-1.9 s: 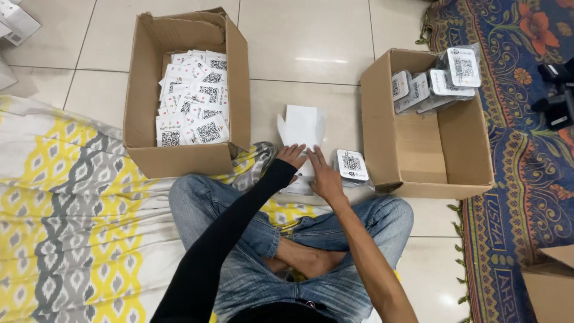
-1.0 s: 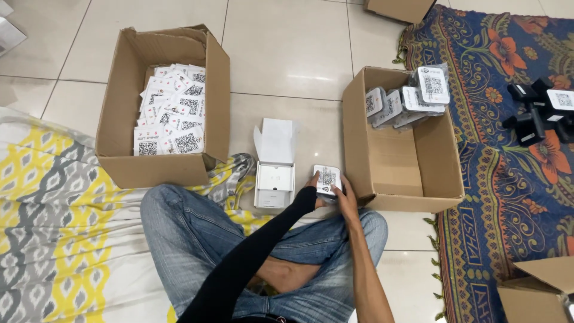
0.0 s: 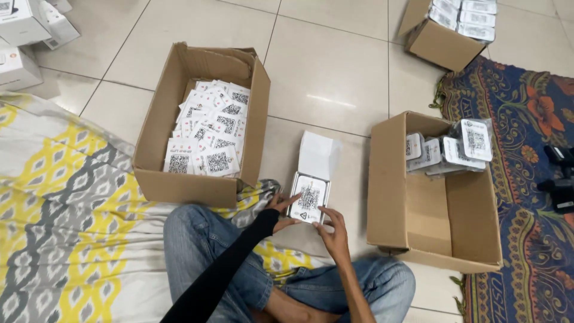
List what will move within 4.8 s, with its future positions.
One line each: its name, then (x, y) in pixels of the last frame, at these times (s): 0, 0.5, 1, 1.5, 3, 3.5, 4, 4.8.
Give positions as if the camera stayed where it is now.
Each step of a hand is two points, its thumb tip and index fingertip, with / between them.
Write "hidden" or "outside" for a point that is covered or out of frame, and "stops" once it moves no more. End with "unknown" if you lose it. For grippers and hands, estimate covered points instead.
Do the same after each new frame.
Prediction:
white product box: (311, 184) (311, 184) (311, 184) (311, 184) (316, 248) (314, 254) (313, 245) (315, 233)
plastic-wrapped QR code device: (309, 199) (303, 238) (282, 236) (282, 236) hidden hidden hidden hidden
white QR code card: (219, 161) (219, 161) (216, 155) (228, 133) (312, 222) stops
left hand: (299, 222)/(300, 195) (292, 260)/(297, 231) (220, 139)/(219, 127) (214, 139)/(212, 145) (294, 246)/(295, 215) (295, 268)/(298, 228) (291, 252)/(303, 223) (293, 236)/(306, 218)
right hand: (315, 223)/(319, 207) (308, 262)/(311, 233) (228, 155)/(223, 151) (238, 140)/(253, 113) (326, 253)/(333, 227) (315, 276)/(331, 236) (316, 267)/(332, 229) (329, 252)/(330, 228)

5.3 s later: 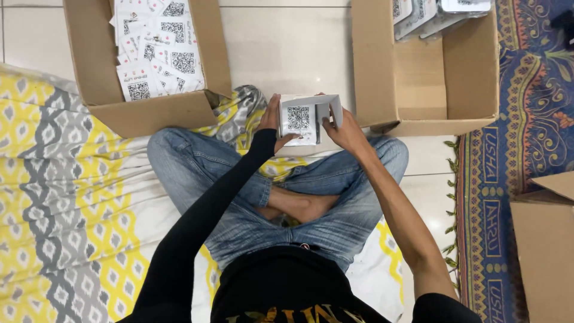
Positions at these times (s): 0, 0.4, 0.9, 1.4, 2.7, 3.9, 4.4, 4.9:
white product box: (307, 117) (303, 114) (300, 139) hidden hidden hidden hidden hidden
white product box: hidden hidden hidden hidden (135, 231) (306, 111) (312, 116) (308, 119)
left hand: (296, 135)/(276, 95) (293, 132)/(279, 89) (274, 149)/(290, 130) (279, 104)/(275, 78) (152, 238)/(120, 236) (309, 156)/(309, 126) (312, 116)/(302, 115) (306, 144)/(311, 128)
right hand: (324, 120)/(322, 95) (320, 117)/(320, 99) (324, 157)/(304, 140) (280, 96)/(264, 76) (138, 233)/(134, 201) (323, 141)/(332, 115) (319, 125)/(324, 114) (321, 134)/(330, 116)

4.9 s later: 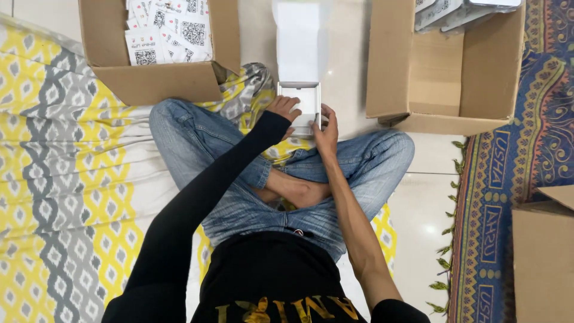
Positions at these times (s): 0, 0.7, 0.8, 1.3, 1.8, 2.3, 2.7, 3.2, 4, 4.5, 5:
plastic-wrapped QR code device: outside outside outside outside outside outside outside (333, 174) (295, 141) (294, 112) (289, 126)
left hand: (293, 132)/(300, 116) (291, 123)/(296, 106) (291, 117)/(293, 108) (288, 116)/(301, 98) (292, 114)/(297, 101) (310, 106)/(315, 85) (438, 39)/(460, 9) (327, 157)/(329, 144) (279, 167)/(276, 124) (283, 143)/(283, 109) (278, 153)/(281, 129)
right hand: (312, 123)/(323, 105) (323, 127)/(323, 108) (322, 131)/(319, 111) (307, 109)/(318, 94) (308, 111)/(307, 72) (345, 70)/(350, 45) (426, 0)/outside (356, 162)/(349, 142) (306, 171)/(315, 130) (305, 138)/(305, 113) (303, 141)/(294, 126)

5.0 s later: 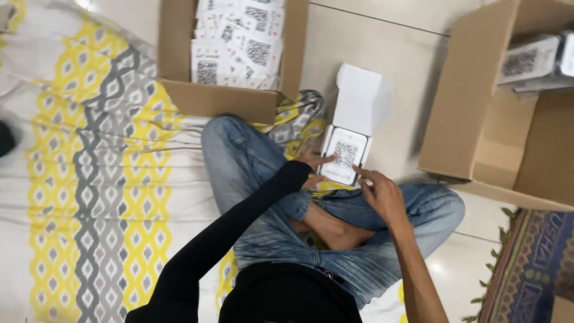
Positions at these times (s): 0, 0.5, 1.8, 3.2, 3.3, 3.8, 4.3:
white product box: (351, 136) (351, 136) (351, 136) (359, 158) (360, 157) (359, 159) (356, 167)
plastic-wrapped QR code device: (344, 156) (351, 140) hidden hidden hidden hidden hidden
white QR code card: hidden (219, 69) (350, 161) (349, 178) (349, 178) (349, 178) (341, 186)
left hand: (325, 178)/(333, 155) (219, 66)/(221, 38) (336, 156)/(331, 156) (343, 158)/(351, 129) (343, 157)/(352, 129) (343, 159)/(350, 130) (348, 168)/(351, 135)
right hand: (360, 179)/(354, 161) (250, 64)/(247, 57) (365, 171)/(368, 173) (376, 170)/(383, 143) (375, 171)/(384, 143) (374, 173)/(385, 145) (348, 201)/(386, 148)

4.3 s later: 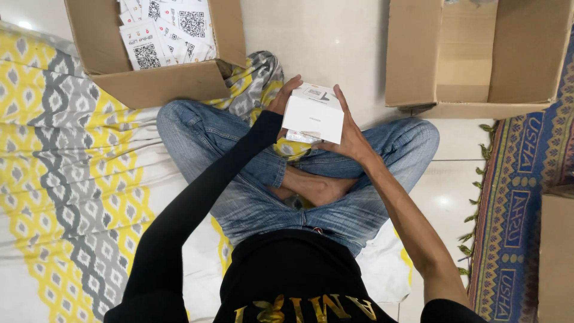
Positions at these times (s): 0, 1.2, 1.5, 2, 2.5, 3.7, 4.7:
white product box: (313, 114) (311, 108) (311, 104) (308, 108) (307, 116) (306, 103) hidden
white QR code card: (300, 136) (305, 126) (303, 123) hidden hidden hidden hidden
left hand: (304, 117)/(298, 80) (307, 104)/(311, 73) (307, 108)/(308, 75) (301, 109)/(303, 75) (294, 130)/(297, 87) (266, 98)/(293, 81) (25, 157)/outside
right hand: (313, 151)/(337, 86) (318, 144)/(335, 81) (318, 140)/(336, 77) (311, 141)/(337, 78) (312, 143)/(325, 84) (348, 112)/(329, 89) (151, 172)/(134, 174)

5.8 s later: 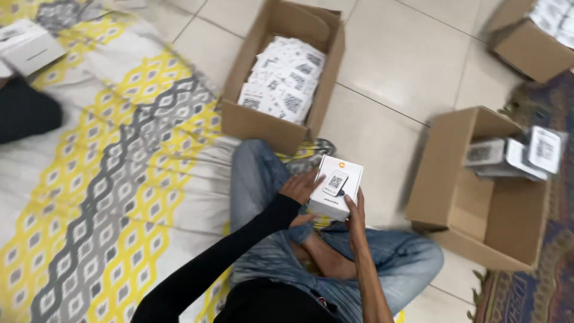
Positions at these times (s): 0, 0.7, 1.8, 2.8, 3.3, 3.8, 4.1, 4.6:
white product box: (335, 187) (351, 177) (353, 168) (349, 174) (351, 175) (352, 172) (353, 169) (360, 164)
left hand: (319, 216)/(322, 175) (337, 198)/(346, 192) (329, 186)/(347, 171) (329, 189)/(347, 173) (337, 182)/(343, 176) (336, 181)/(350, 174) (333, 180)/(354, 175) (345, 167)/(357, 156)
right hand: (348, 197)/(358, 186) (335, 213)/(357, 195) (352, 198)/(362, 183) (352, 201)/(361, 186) (351, 200)/(363, 185) (349, 194)/(348, 189) (352, 192)/(355, 191) (353, 185)/(348, 178)

